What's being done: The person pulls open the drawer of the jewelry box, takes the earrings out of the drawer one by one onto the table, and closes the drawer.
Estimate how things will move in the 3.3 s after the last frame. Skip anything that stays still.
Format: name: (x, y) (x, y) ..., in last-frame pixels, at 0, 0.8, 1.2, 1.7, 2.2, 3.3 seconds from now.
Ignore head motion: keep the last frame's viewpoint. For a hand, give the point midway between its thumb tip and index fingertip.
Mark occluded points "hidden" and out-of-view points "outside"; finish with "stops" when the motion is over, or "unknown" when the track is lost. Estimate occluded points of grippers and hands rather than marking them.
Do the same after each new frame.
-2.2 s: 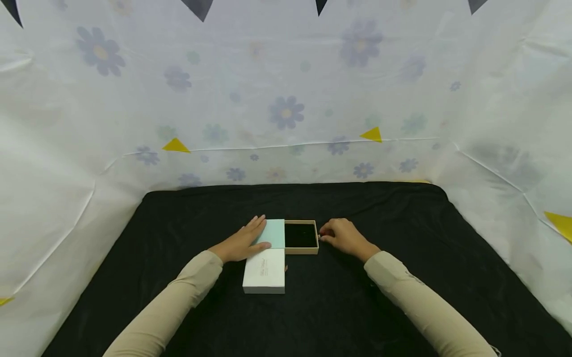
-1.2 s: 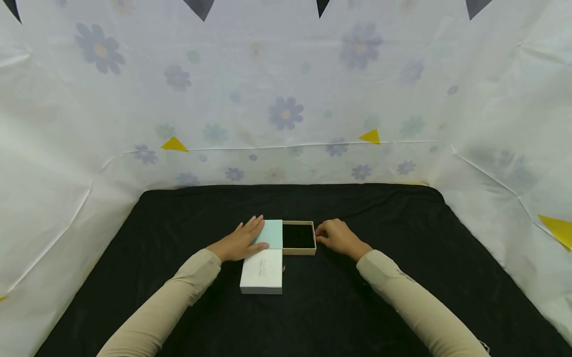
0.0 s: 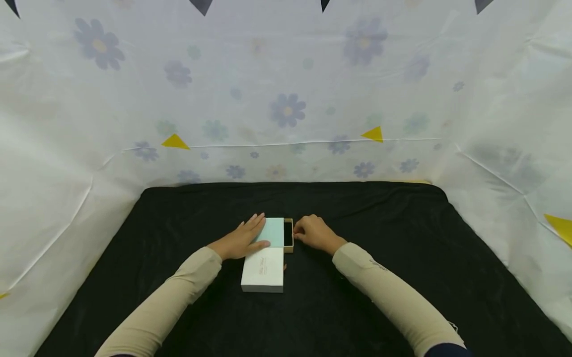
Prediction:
right hand: (295, 237) (286, 237) (286, 237) (302, 240) (310, 260) (291, 267)

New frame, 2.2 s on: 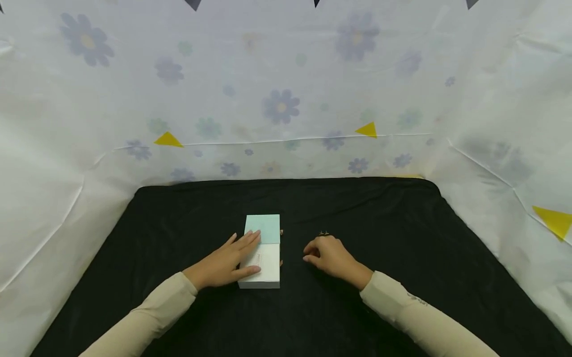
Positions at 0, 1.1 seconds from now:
right hand: (306, 256) (287, 264)

